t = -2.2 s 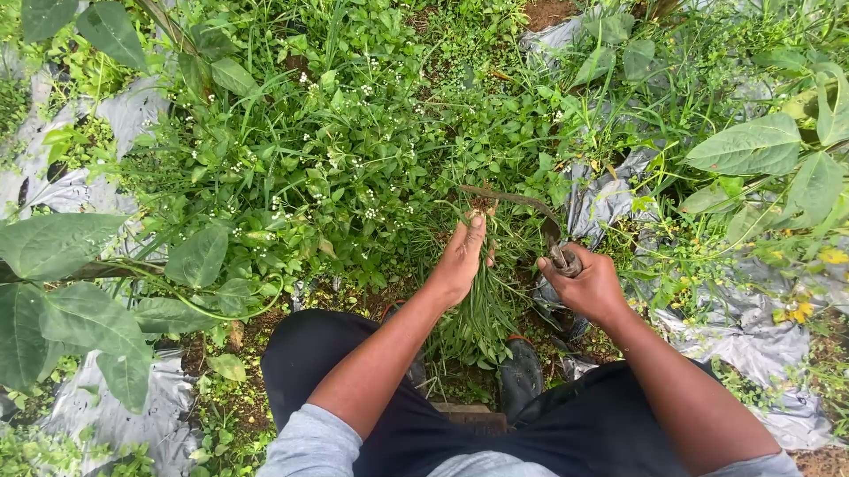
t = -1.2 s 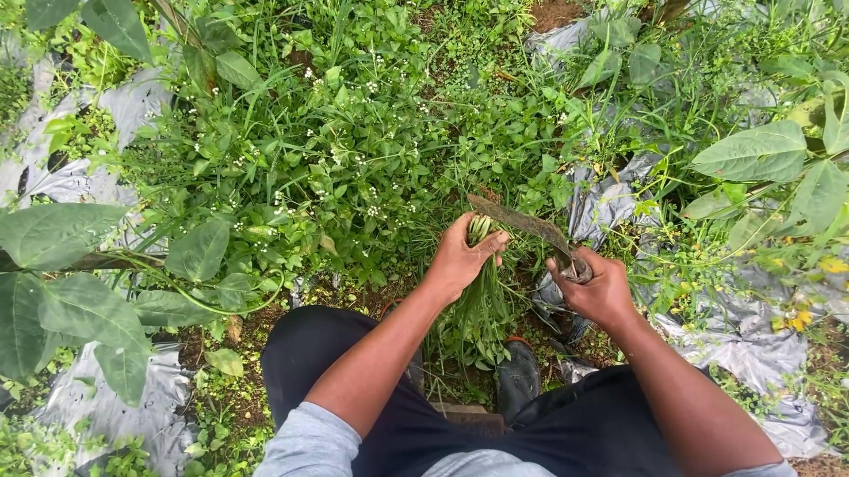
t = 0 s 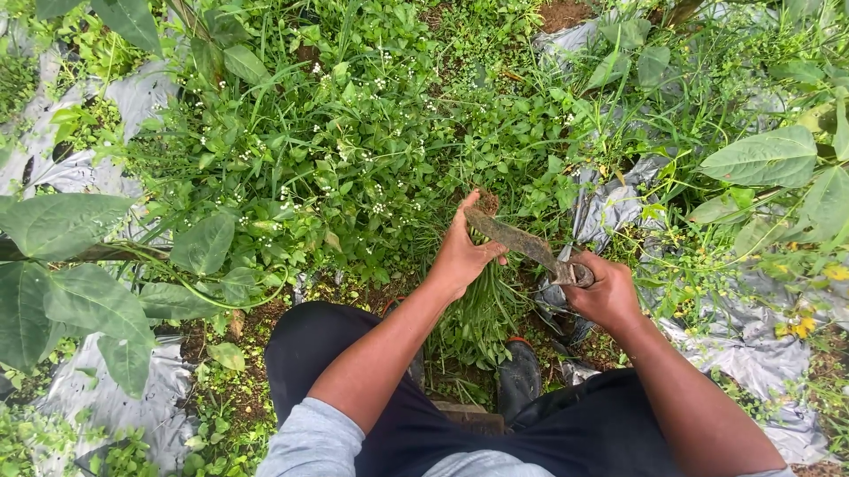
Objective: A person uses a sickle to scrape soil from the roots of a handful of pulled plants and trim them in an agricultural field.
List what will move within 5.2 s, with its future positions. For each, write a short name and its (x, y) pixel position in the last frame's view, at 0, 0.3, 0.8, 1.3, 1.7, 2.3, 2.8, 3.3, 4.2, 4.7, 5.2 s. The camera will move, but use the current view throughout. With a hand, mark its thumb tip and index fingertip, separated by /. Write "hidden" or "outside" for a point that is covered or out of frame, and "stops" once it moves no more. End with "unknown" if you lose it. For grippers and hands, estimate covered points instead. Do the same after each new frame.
sickle: (536, 249) (525, 266) (523, 261) (524, 255) (524, 253) (522, 247) (550, 230) (557, 218) (538, 241) (533, 249) (529, 252)
left hand: (506, 248)/(477, 197) (510, 236)/(507, 230) (508, 237)/(478, 196) (496, 245)/(501, 223) (497, 247)/(503, 232) (497, 253)/(503, 247) (494, 228)/(485, 221) (499, 230)/(470, 210) (496, 242)/(470, 214) (489, 252)/(473, 213) (488, 250)/(476, 213)
right hand: (565, 280)/(570, 273) (566, 288)/(569, 274) (566, 285)/(571, 272) (567, 280)/(573, 271) (567, 280)/(574, 270) (563, 273)/(572, 267) (540, 285)/(559, 296) (548, 273)/(572, 291) (569, 279)/(575, 273) stops

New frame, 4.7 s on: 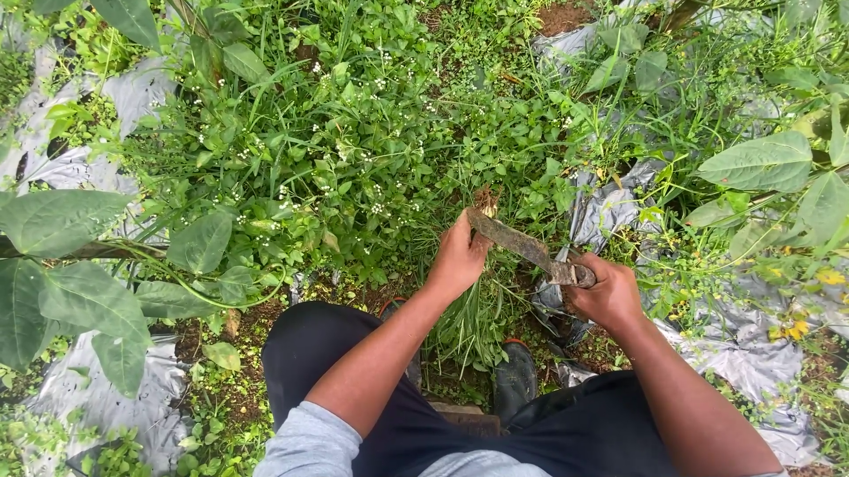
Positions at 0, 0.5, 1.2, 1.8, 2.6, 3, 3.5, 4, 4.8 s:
sickle: (532, 250) (528, 253) (531, 253) (528, 253) (527, 228) (543, 230) (541, 240) (529, 243) (542, 236)
left hand: (489, 253)/(473, 214) (487, 251)/(476, 213) (486, 255)/(468, 217) (484, 256)/(474, 220) (498, 234)/(497, 245) (487, 219)/(503, 231) (485, 221)/(501, 238) (489, 233)/(503, 250) (487, 233)/(484, 236)
right hand: (566, 284)/(573, 271) (566, 283)/(573, 272) (568, 283)/(573, 274) (566, 283)/(571, 277) (539, 294)/(552, 296) (548, 274)/(569, 288) (560, 280)/(570, 281) (562, 282)/(566, 278) (546, 270)/(563, 285)

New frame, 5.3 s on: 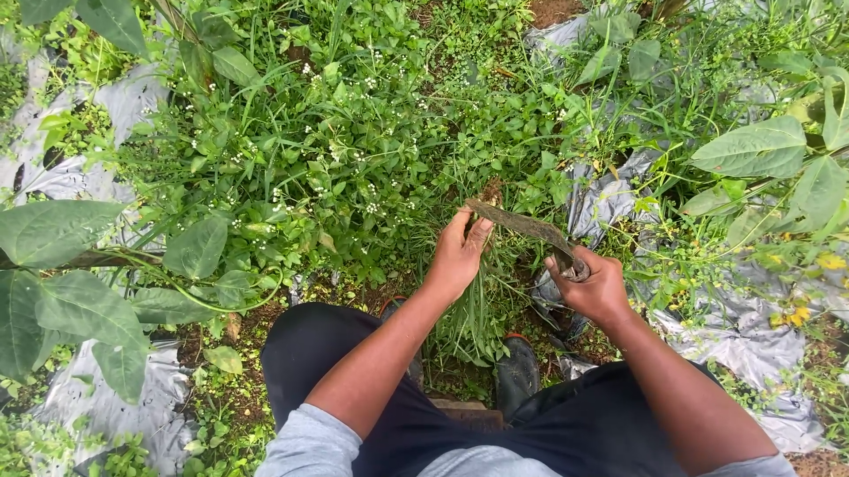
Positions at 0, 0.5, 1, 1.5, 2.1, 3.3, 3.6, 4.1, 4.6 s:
sickle: (541, 232) (537, 235) (528, 247) (527, 249) (533, 248) (536, 231) (533, 237) (525, 249) (528, 244)
left hand: (486, 222)/(484, 213) (497, 240)/(483, 218) (490, 237)/(497, 224) (492, 236)/(502, 235) (495, 241)/(505, 242) (489, 246)/(470, 217) (486, 229)/(483, 228) (480, 258)/(472, 216) (489, 236)/(497, 242)
right hand: (548, 260)/(564, 275) (543, 264)/(560, 273) (554, 278)/(560, 276) (560, 279)/(563, 274) (567, 281)/(569, 266) (539, 267)/(559, 278) (555, 273)/(564, 272) (561, 281)/(564, 269) (564, 276)/(568, 269)

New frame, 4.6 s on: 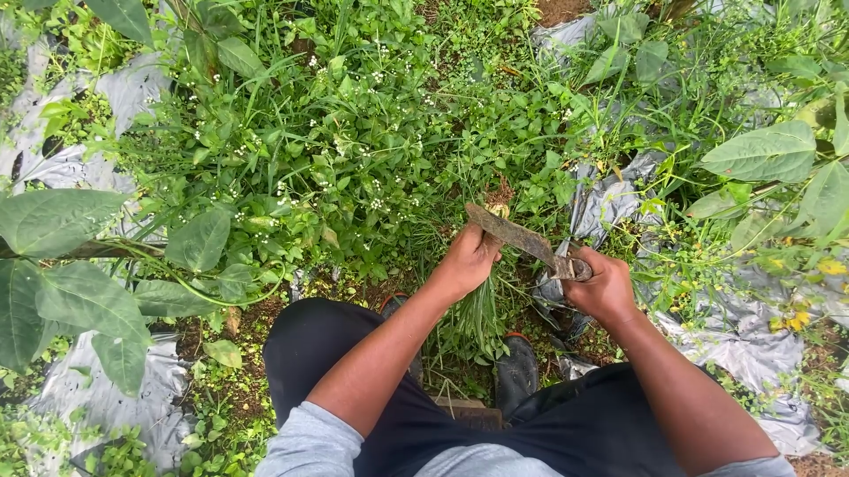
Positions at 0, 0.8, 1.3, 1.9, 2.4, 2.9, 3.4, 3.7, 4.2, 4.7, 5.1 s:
sickle: (532, 244) (530, 245) (527, 247) (518, 233) (550, 215) (561, 205) (561, 207) (552, 227) (535, 253) (532, 246) (534, 246)
left hand: (495, 235)/(502, 242) (491, 229)/(499, 245) (499, 233)/(501, 252) (498, 232)/(500, 251) (493, 228)/(494, 226) (478, 217)/(487, 212) (500, 225)/(501, 218) (496, 224)/(500, 221) (489, 228)/(503, 228) (495, 225)/(504, 234) (493, 230)/(501, 239)
right hand: (568, 277)/(572, 270) (566, 275)/(571, 268) (566, 273)/(573, 263) (555, 274)/(570, 269) (541, 272)/(564, 288) (549, 261)/(574, 283) (549, 262)/(577, 284) (547, 261)/(569, 278) (571, 276)/(568, 268) stops

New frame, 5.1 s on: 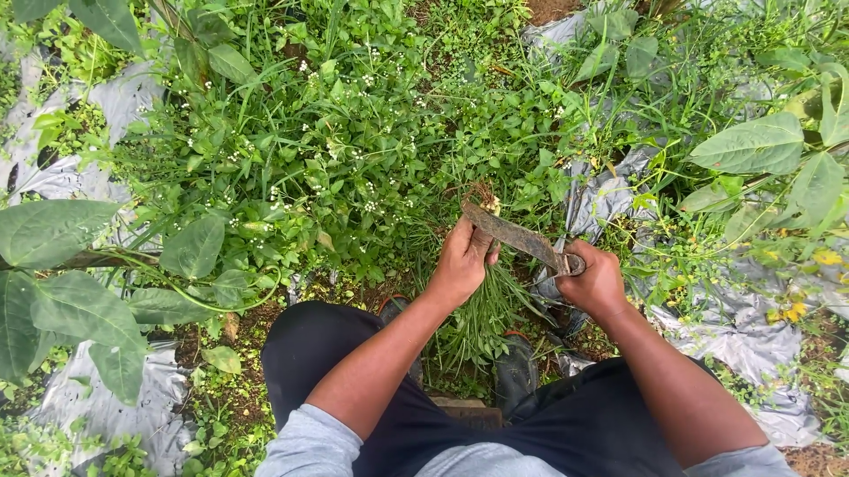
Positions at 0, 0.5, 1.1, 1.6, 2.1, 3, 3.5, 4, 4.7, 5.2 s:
sickle: (529, 244) (528, 235) (540, 223) (532, 232) (530, 234) (513, 233) (510, 226) (551, 213) stops
left hand: (486, 228)/(495, 238) (491, 234)/(499, 243) (489, 225)/(491, 228) (483, 231)/(482, 223) (488, 224)/(490, 223) (490, 237)/(498, 229) (490, 234)/(497, 232) (485, 221)/(483, 216) (475, 224)/(484, 212) (493, 232)/(498, 211)
right hand: (563, 276)/(565, 261) (557, 271)/(559, 263) (537, 276)/(554, 292) (540, 274)/(553, 271) (555, 272)/(562, 266) (544, 276)/(552, 269) (540, 278)/(547, 273) (550, 261)/(567, 280) stops

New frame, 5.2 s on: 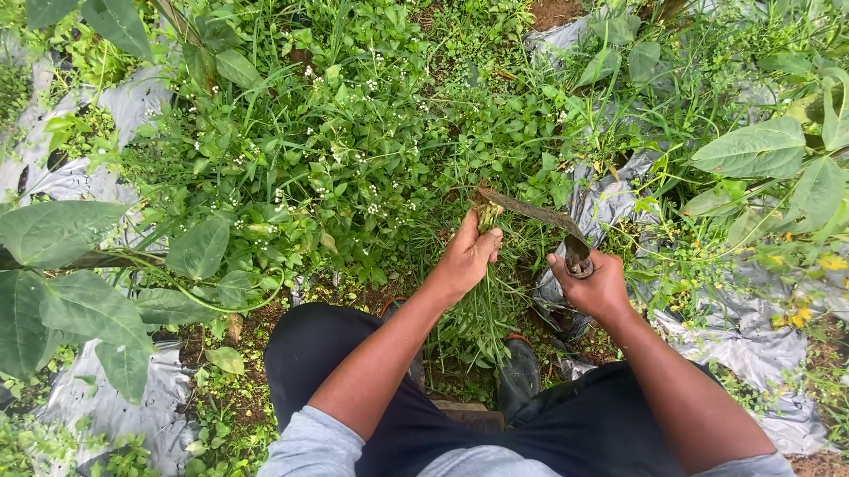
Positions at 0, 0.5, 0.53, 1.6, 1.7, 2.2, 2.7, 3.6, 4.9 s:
sickle: (554, 219) (531, 246) (531, 246) (528, 242) (528, 241) (514, 227) (535, 215) (535, 242) (532, 243)
left hand: (493, 236)/(498, 215) (488, 229)/(496, 232) (488, 231)/(496, 235) (487, 231)/(495, 240) (487, 233)/(494, 241) (487, 237)/(495, 242) (484, 230)/(479, 228) (489, 241)/(489, 228) (485, 223)/(495, 241)
right hand: (551, 263)/(572, 283) (564, 278)/(568, 270) (564, 277)/(568, 270) (558, 274)/(563, 266) (557, 274)/(563, 265) (545, 278)/(554, 275) (538, 276)/(557, 293) (535, 267)/(555, 278) (558, 283)/(560, 272)

